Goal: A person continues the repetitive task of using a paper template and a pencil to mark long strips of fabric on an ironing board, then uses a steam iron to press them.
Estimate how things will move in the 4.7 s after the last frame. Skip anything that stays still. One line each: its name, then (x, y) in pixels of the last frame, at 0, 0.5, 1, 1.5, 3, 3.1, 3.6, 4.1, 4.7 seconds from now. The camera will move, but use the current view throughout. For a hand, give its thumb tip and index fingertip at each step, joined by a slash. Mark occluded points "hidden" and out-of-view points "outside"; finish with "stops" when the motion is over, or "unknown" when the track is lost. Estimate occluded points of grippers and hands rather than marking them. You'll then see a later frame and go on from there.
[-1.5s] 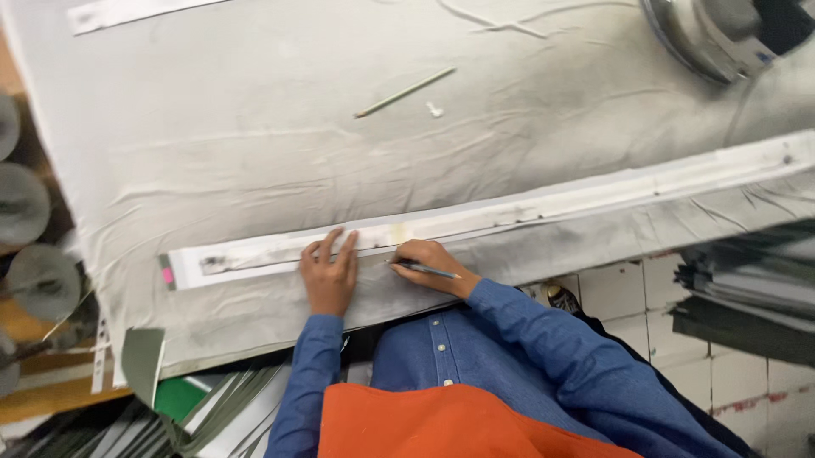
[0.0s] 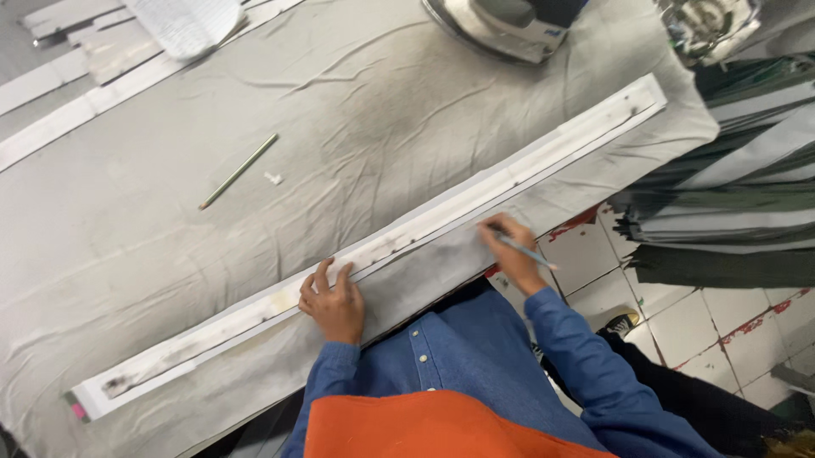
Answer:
light blue pencil: (521, 248) (562, 207) (691, 145) (693, 133) (730, 85) (719, 14) (535, 72) (726, 52) (716, 67)
steam iron with black handle: (507, 20) (507, 20) (507, 20) (507, 20) (507, 20) (507, 20) (531, 58) (701, 53) (677, 64)
left hand: (351, 287)/(356, 268) (497, 204)/(508, 184) (537, 195)/(542, 175) (620, 134)/(633, 115) (642, 120)/(658, 90) (645, 117)/(658, 91) (632, 145)/(631, 145) (646, 119)/(653, 104) (590, 147)/(596, 128)
right hand: (479, 235)/(479, 231) (530, 197)/(532, 194) (657, 129)/(659, 127) (651, 120)/(655, 117) (687, 72)/(676, 69) (674, 14)/outside (523, 80)/(507, 48) (689, 68)/(676, 48) (681, 91)/(663, 68)

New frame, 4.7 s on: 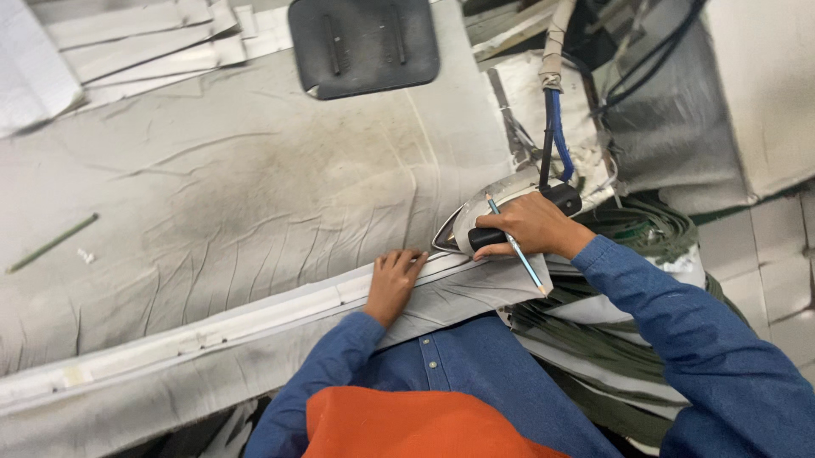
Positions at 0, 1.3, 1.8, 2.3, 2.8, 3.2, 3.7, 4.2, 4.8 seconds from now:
light blue pencil: (516, 246) (308, 324) (206, 358) outside outside outside outside outside (178, 302)
steam iron with black handle: (504, 223) (320, 291) (230, 314) (42, 372) outside outside outside outside (193, 274)
left hand: (419, 279)/(428, 262) (248, 339)/(256, 324) (170, 361)/(180, 347) (12, 417)/(11, 399) outside outside outside outside (24, 441)/(21, 430)
right hand: (480, 261)/(476, 230) (277, 341)/(286, 307) (172, 375)/(188, 338) outside outside outside outside outside (141, 288)/(157, 277)

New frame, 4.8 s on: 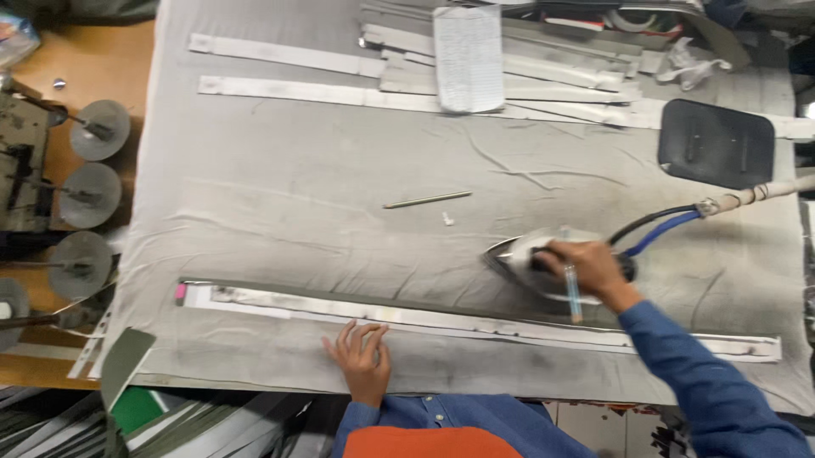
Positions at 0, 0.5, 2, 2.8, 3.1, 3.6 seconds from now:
light blue pencil: (572, 285) (509, 292) (427, 352) (566, 374) (657, 383) (788, 397)
steam iron with black handle: (558, 266) (642, 246) stops
left hand: (377, 346)/(388, 335) (315, 304)/(328, 301) (389, 337)/(400, 328) (514, 348)/(527, 340) (590, 355)/(610, 345) (697, 368)/(725, 355)
right hand: (540, 262)/(548, 258) (486, 267)/(491, 252) (419, 352)/(406, 341) (566, 369)/(550, 359) (650, 376)/(632, 365) (775, 389)/(756, 376)

